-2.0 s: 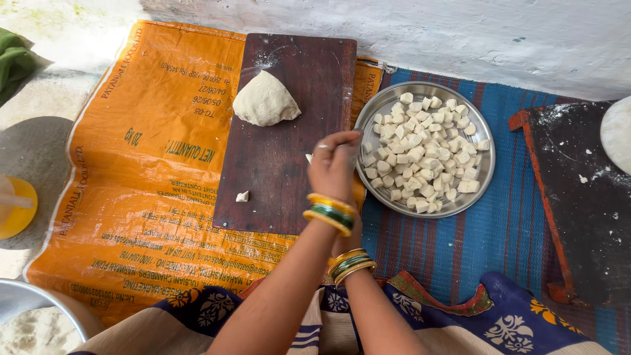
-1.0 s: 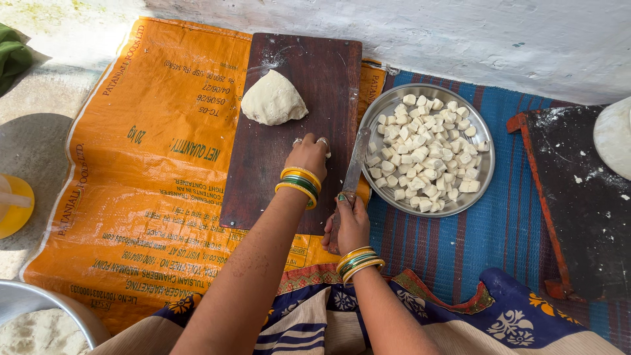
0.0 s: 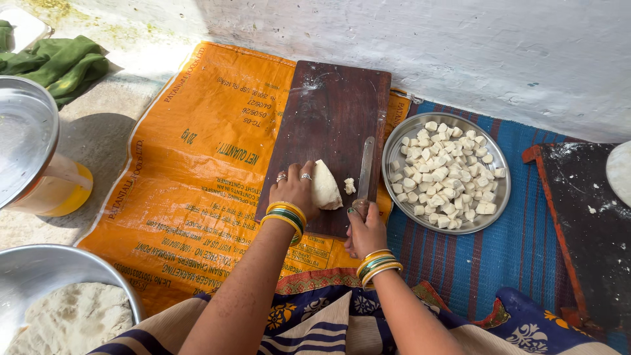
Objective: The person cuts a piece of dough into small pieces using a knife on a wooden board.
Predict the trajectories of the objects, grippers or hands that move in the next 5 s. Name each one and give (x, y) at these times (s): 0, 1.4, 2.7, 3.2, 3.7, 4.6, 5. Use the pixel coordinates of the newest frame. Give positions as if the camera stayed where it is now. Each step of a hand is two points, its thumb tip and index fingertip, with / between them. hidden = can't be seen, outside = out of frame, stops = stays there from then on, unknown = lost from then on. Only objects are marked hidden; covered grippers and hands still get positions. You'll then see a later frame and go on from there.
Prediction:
knife with wooden handle: (365, 179) (320, 195) (320, 206) (326, 219) (331, 232) (331, 195) (311, 198)
main piece of white dough: (323, 185) (313, 184) (311, 187) (326, 193) (325, 198) (302, 201) (295, 194)
left hand: (315, 209)/(309, 160) (314, 158)/(308, 155) (308, 158)/(300, 155) (331, 163)/(315, 152) (337, 162)/(314, 138) (318, 225)/(297, 164) (276, 162)/(278, 164)
right hand: (350, 210)/(354, 209) (322, 229)/(337, 224) (324, 234)/(336, 223) (326, 234)/(339, 217) (341, 274)/(354, 260) (336, 235)/(349, 227) (318, 238)/(329, 222)

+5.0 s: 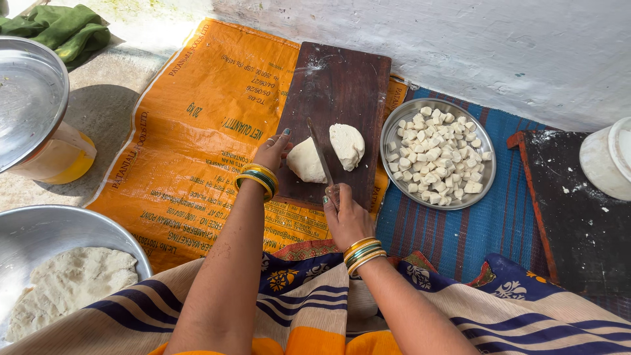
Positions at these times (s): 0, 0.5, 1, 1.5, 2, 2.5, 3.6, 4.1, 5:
knife with wooden handle: (322, 163) (319, 176) (318, 178) (315, 178) (315, 183) (319, 201) (339, 175) (328, 172) (316, 183)
left hand: (288, 133)/(288, 138) (305, 136)/(298, 137) (311, 140)/(293, 134) (309, 140)/(266, 130) (304, 140)/(261, 130) (326, 151)/(301, 134) (306, 141)/(299, 139) (297, 153)/(289, 152) (314, 152)/(299, 152)
right hand: (328, 199)/(338, 187) (323, 208)/(337, 196) (319, 206)/(334, 201) (317, 207)/(331, 203) (317, 203)/(330, 198) (318, 216)/(330, 209) (345, 205)/(357, 202) (332, 209)/(345, 206) (316, 220)/(330, 215)

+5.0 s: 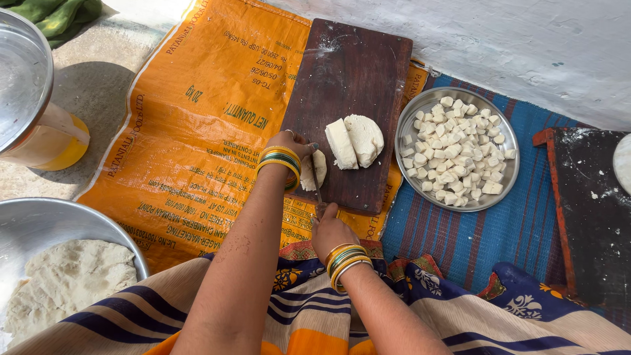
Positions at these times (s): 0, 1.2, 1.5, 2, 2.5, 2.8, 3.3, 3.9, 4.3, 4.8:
knife with wooden handle: (317, 183) (312, 182) (327, 175) (355, 144) (324, 127) (354, 147) (324, 160) (343, 136) stops
main piece of white dough: (313, 171) (305, 168) (299, 168) (301, 167) (292, 158) (278, 162) (291, 177) (300, 156) (303, 162) (303, 171)
half-round dough slice: (366, 138) (366, 138) (366, 138) (372, 120) (374, 111) stops
rectangular dough strip: (341, 144) (341, 144) (341, 144) (343, 116) (343, 98) stops
tapered dough wedge: hidden hidden (315, 168) (315, 168) (323, 156) (339, 163) (346, 161) (362, 145) stops
left hand: (315, 149)/(300, 147) (298, 156)/(293, 140) (294, 149)/(297, 142) (306, 166)/(303, 144) (285, 155)/(289, 135) (267, 158)/(272, 138) (268, 140)/(287, 157) (272, 126)/(301, 143) (296, 127)/(308, 126) (294, 123)/(301, 152)
right hand: (316, 223)/(331, 218) (316, 217)/(328, 213) (327, 214)/(341, 209) (366, 171)/(373, 155) (334, 167)/(346, 149) (354, 191)/(368, 174) (335, 195)/(347, 179) (347, 172)/(364, 161) stops

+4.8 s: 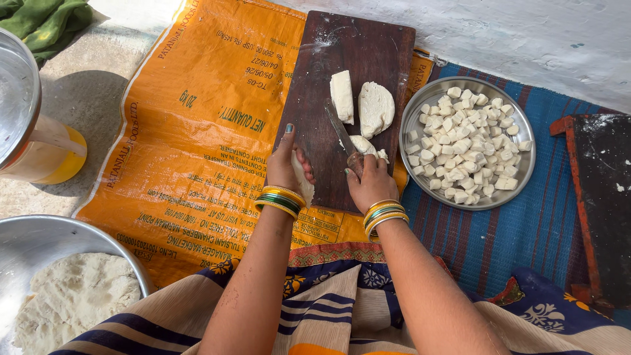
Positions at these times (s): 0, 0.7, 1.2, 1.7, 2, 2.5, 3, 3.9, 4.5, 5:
knife with wooden handle: (344, 138) (344, 138) (343, 138) (342, 141) (351, 132) (624, 174) (595, 150) (358, 138) (365, 137) (366, 141)
main piece of white dough: (301, 177) (308, 174) (306, 190) (323, 163) (307, 172) (308, 174) (315, 164) (314, 179) (315, 157) (309, 179)
left hand: (289, 127)/(297, 157) (307, 139)/(309, 138) (297, 139)/(294, 160) (307, 143)/(307, 135) (301, 137)/(305, 132) (274, 126)/(296, 152) (307, 123)/(316, 131) (352, 195)/(341, 156) (353, 133)/(324, 103) (333, 175)/(312, 145)
right hand: (349, 172)/(367, 160) (348, 173)/(366, 161) (347, 173)/(367, 161) (347, 174)/(364, 162) (366, 174)/(374, 162) (588, 181)/(584, 190) (556, 162)/(546, 170) (354, 175)/(356, 174) (359, 173)/(360, 174) (359, 178)/(361, 179)

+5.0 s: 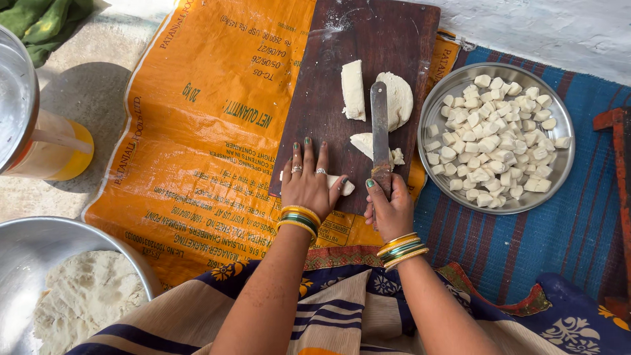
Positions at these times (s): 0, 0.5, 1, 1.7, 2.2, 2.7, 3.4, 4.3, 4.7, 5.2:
knife with wooden handle: (381, 140) (381, 136) (399, 130) (398, 134) (392, 125) (382, 143) (350, 196) (352, 194) (345, 196) (339, 193)
main piece of white dough: (317, 181) (318, 161) (309, 171) (309, 191) (308, 156) (315, 192) (300, 178) (300, 175) (295, 176) (292, 177)
left hand: (343, 177)/(321, 144) (346, 145)/(323, 111) (367, 160)/(331, 125) (357, 213)/(347, 174) (368, 125)/(335, 92) (357, 205)/(349, 164) (331, 172)/(331, 158) (326, 177)/(327, 160) (322, 172)/(320, 157) (323, 175)/(320, 165)
right hand: (372, 183)/(375, 182) (373, 180)/(374, 181) (380, 179)/(382, 180) (382, 174)/(382, 179) (379, 172)/(380, 174) (372, 184)/(376, 184) (352, 241)/(369, 225) (353, 235)/(370, 230) (349, 238)/(366, 229) (340, 235)/(358, 229)

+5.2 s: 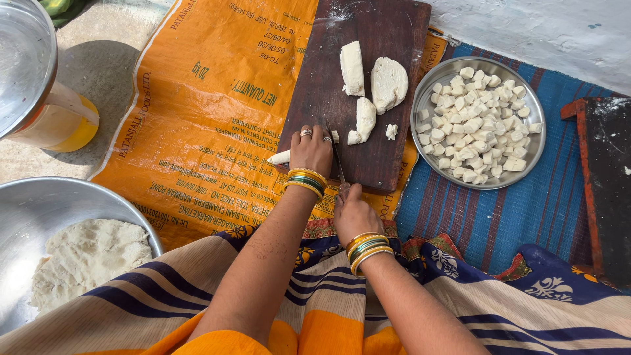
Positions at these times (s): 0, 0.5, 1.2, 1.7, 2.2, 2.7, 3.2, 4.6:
knife with wooden handle: (338, 163) (342, 177) (333, 178) (342, 170) (330, 171) (335, 175) (325, 177) (321, 169)
left hand: (323, 150)/(321, 141) (319, 149)/(320, 130) (314, 152)/(312, 145) (314, 149)/(310, 133) (310, 148)/(310, 141) (306, 151)/(303, 132) (304, 155)/(304, 148) (301, 153)/(297, 133)
right hand: (338, 199)/(354, 196) (343, 214)/(359, 209) (332, 206)/(348, 201) (341, 207)/(356, 202) (332, 205)/(348, 198) (336, 213)/(351, 207) (326, 212)/(343, 206) (327, 205)/(342, 199)

